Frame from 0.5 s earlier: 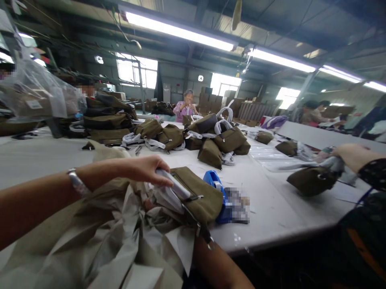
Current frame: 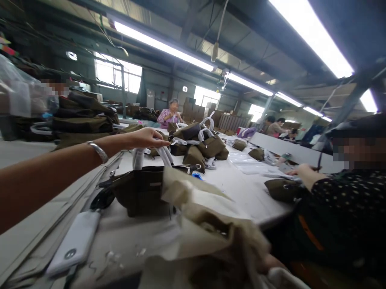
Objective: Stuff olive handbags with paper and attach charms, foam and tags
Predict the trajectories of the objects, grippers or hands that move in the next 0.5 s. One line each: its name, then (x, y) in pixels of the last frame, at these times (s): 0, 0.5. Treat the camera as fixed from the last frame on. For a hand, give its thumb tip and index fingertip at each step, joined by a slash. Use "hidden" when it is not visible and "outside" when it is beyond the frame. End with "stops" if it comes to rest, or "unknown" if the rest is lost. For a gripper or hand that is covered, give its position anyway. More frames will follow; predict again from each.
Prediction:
olive handbag with white-wrapped handles: (145, 190) (155, 194)
beige stuffing paper sheet: (189, 179) (256, 134)
left hand: (171, 146)/(158, 150) (166, 153)/(170, 153)

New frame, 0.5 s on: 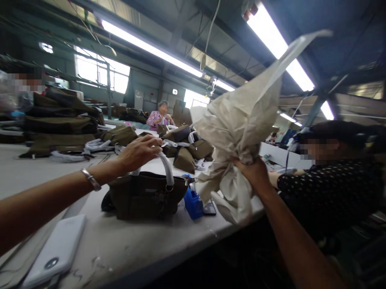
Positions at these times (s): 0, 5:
olive handbag with white-wrapped handles: (147, 195) (137, 237)
beige stuffing paper sheet: (238, 136) (161, 193)
left hand: (158, 155)/(162, 154) (134, 173)/(117, 150)
right hand: (232, 157)/(238, 156) (157, 186)/(151, 167)

